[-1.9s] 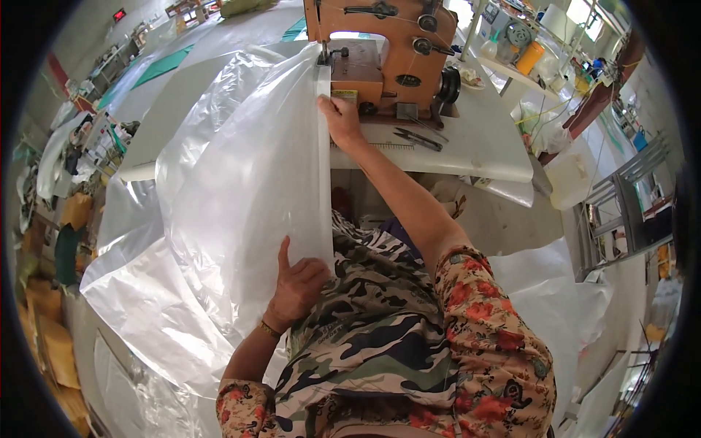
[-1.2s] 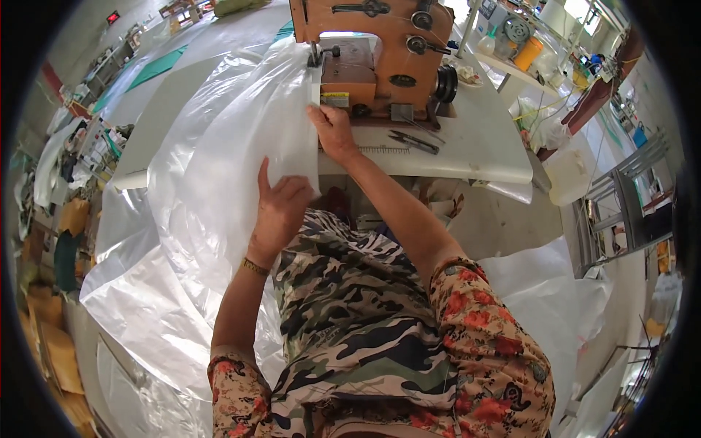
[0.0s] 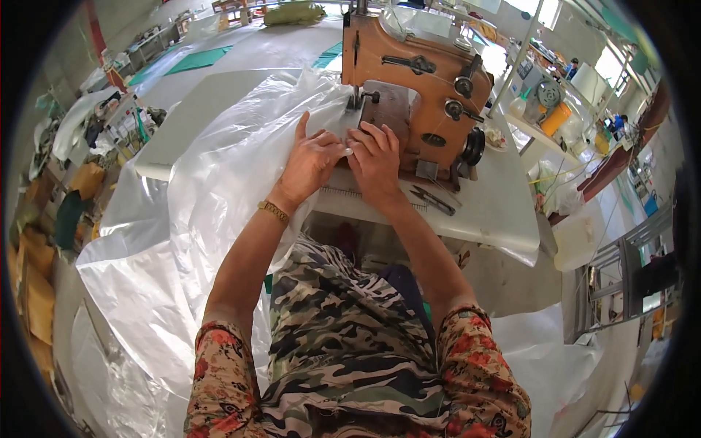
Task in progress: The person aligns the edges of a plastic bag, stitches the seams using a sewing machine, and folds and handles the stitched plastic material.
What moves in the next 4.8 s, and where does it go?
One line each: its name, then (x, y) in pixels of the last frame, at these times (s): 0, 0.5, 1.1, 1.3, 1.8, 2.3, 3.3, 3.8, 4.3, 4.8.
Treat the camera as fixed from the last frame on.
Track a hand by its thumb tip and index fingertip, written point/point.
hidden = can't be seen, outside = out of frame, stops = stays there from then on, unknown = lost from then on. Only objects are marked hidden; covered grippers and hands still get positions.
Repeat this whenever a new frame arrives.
left hand: (339, 154)/(343, 155) (345, 130)/(346, 129) (349, 120)/(347, 121) (349, 121)/(344, 123) (343, 130)/(342, 122) (344, 114)/(330, 123) (341, 116)/(337, 121) (342, 111)/(338, 116) stops
right hand: (350, 155)/(351, 144) (353, 132)/(356, 130) (352, 129)/(355, 127) (350, 129)/(355, 126) (355, 124)/(356, 121) (355, 117)/(361, 118) (352, 141)/(358, 123) (346, 143)/(359, 120) stops

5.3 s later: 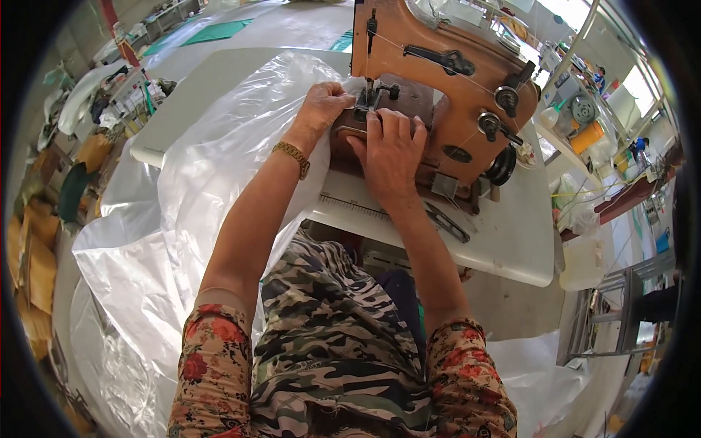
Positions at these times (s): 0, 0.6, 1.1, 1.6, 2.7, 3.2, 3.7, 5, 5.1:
translucent white plastic bag: (225, 164) (225, 161) (254, 174) (250, 172) (253, 175) (254, 169) (257, 171) (184, 209) (216, 196)
left hand: (354, 100)/(347, 105) (351, 99)/(346, 103) (268, 75)/(269, 73) (213, 110)/(200, 110) (222, 113)/(211, 115) (210, 137)/(201, 123) (222, 136)/(206, 136) (94, 222)/(73, 223) (93, 181)/(73, 183)
right hand: (352, 142)/(371, 115) (355, 142)/(373, 117) (489, 179)/(504, 161) (504, 128)/(494, 139) (512, 124)/(509, 127) (511, 135)/(503, 130) (504, 140)/(497, 132) (368, 305)/(368, 297) (404, 299)/(406, 291)

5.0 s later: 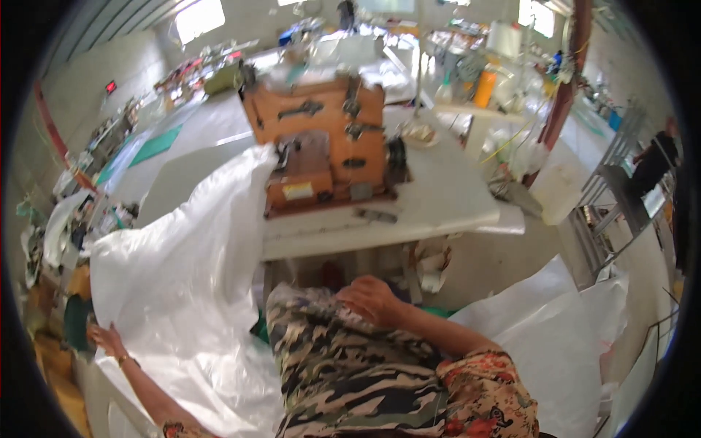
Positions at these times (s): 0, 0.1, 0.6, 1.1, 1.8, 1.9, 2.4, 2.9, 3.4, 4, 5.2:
translucent white plastic bag: (186, 285) (207, 262) (207, 262) (207, 262) (207, 262) (207, 262) (207, 262) (207, 262) (207, 262) (207, 262) (208, 277)
left hand: (108, 321)/(89, 323) (102, 281)/(84, 284) (376, 326)/(378, 310) (357, 314)/(359, 310) (330, 293)/(329, 291) (331, 292)/(330, 290) (327, 301)/(326, 301) (327, 301)/(326, 301) (326, 305)/(323, 304) (279, 344)/(276, 325) (196, 278)/(188, 282)
right hand: (348, 307)/(343, 298) (372, 289)/(368, 280) (623, 168)/(644, 143) (511, 357)/(525, 351) (547, 360)/(563, 364) (556, 359)/(570, 366) unknown

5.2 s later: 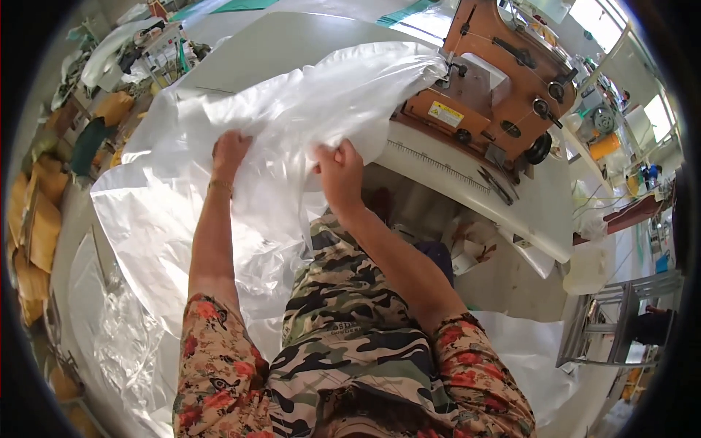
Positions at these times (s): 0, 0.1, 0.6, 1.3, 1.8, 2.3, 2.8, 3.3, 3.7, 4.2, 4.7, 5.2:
translucent white plastic bag: (274, 148) (288, 158) (315, 203) (311, 220) (314, 228) (312, 231) (301, 224) (293, 191) (319, 162) (322, 158) (334, 158) (336, 156)
left hand: (250, 143)/(237, 143) (254, 174)/(246, 176) (297, 172)/(282, 147) (305, 257)/(314, 240) (312, 272)/(323, 249) (311, 284)/(324, 258) (304, 278)/(296, 281) (171, 206)/(172, 199) (293, 225)/(304, 197) (343, 117)/(357, 103) (399, 55)/(398, 53) (405, 55)/(403, 54)
right hand: (322, 152)/(324, 159) (338, 167)/(347, 179) (438, 215)/(434, 218) (393, 171)/(380, 179) (386, 161)/(371, 166) (386, 162)/(373, 166) (377, 173)/(363, 173) (382, 185)/(369, 177) (413, 223)/(417, 213) (349, 225)/(344, 231) (466, 130)/(472, 125) outside

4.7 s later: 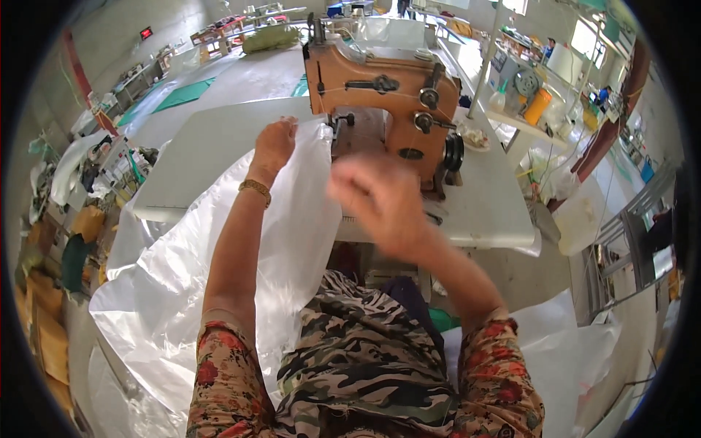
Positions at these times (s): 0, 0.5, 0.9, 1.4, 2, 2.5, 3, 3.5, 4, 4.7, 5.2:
translucent white plastic bag: (268, 241) (268, 239) (278, 236) (273, 234) (276, 244) (272, 244) (273, 246) (265, 260) (253, 262) (231, 274) (248, 261)
left hand: (292, 127)/(293, 123) (296, 124)/(297, 123) (318, 121)/(310, 122) (318, 115)/(316, 110) (290, 151)/(283, 153) (290, 142)/(284, 145) (283, 144)/(279, 133) (277, 316)/(254, 290) (237, 330)/(219, 318) (166, 311)/(148, 301) (254, 296)/(255, 282)
right hand: (333, 192)/(341, 182) (295, 10)/(320, 12) (301, 14)/(308, 21) (294, 17)/(299, 26) (294, 18)/(309, 27) (291, 16)/(299, 20) (301, 15)/(314, 5) (351, 274)/(355, 273) (331, 290)/(327, 285) (311, 316)/(306, 310) (333, 295)/(335, 273)

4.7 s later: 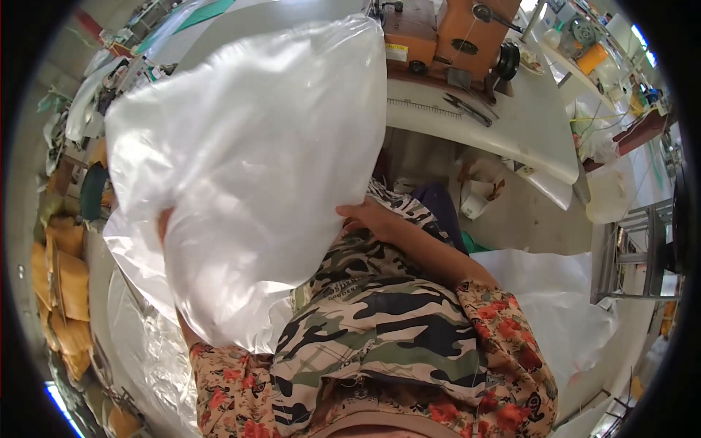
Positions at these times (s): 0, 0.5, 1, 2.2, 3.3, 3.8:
translucent white plastic bag: (252, 164) (271, 145) (264, 150) (265, 153) (242, 162) (232, 158)
left hand: (179, 211)/(160, 201) (273, 182)/(276, 166) (323, 163)/(320, 155) (319, 206)/(318, 206) (307, 218)/(296, 226) (293, 244)/(300, 236)
right hand: (335, 212)/(330, 206) (362, 189)/(367, 165) (354, 190)/(368, 170) (357, 240)/(359, 236) (347, 241)/(331, 229) (281, 176)/(270, 163)

